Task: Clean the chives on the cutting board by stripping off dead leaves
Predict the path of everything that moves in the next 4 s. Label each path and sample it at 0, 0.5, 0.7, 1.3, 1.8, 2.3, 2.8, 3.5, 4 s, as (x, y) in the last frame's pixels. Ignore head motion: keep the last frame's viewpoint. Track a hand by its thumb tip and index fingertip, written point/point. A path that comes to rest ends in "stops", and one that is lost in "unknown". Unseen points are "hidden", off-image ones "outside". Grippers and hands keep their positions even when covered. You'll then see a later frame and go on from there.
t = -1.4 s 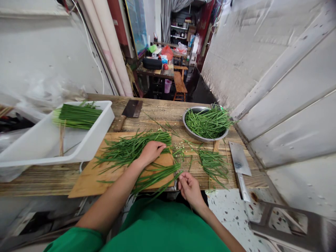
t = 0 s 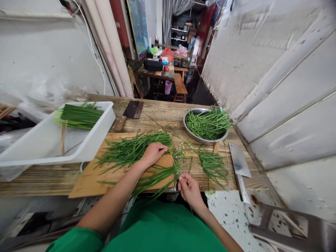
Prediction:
left hand: (167, 149)/(169, 150) (170, 159)/(171, 162) (167, 161)/(171, 162) (164, 150)/(164, 152) (167, 148)/(168, 148) (169, 153)/(170, 155) (164, 150)/(165, 151) (167, 150)/(166, 152) (167, 148)/(169, 148)

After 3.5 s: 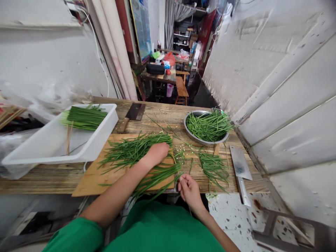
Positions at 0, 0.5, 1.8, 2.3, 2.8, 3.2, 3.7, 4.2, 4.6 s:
left hand: (167, 151)/(166, 153) (168, 149)/(170, 149) (170, 153)/(172, 154) (166, 159)/(171, 156) (165, 150)/(165, 150) (166, 150)/(167, 151) (167, 147)/(169, 147) (168, 147)/(170, 148) (168, 149)/(171, 150)

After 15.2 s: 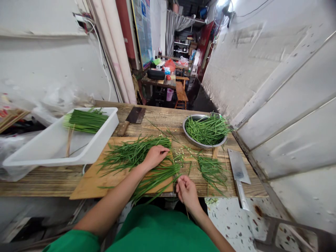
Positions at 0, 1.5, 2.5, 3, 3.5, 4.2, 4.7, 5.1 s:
left hand: (167, 153)/(171, 152) (164, 154)/(165, 155) (167, 150)/(169, 151) (168, 150)/(170, 150) (166, 156)/(168, 157) (167, 151)/(168, 151) stops

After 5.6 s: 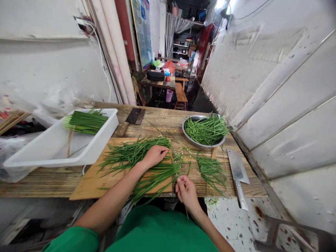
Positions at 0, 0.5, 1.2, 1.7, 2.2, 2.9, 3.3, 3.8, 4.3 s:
left hand: (167, 151)/(170, 152) (167, 151)/(170, 151) (167, 162)/(171, 160) (165, 152)/(166, 154) (167, 151)/(169, 150) (166, 150)/(168, 150) (167, 151)/(169, 151) (170, 160)/(173, 160) (161, 148)/(163, 146)

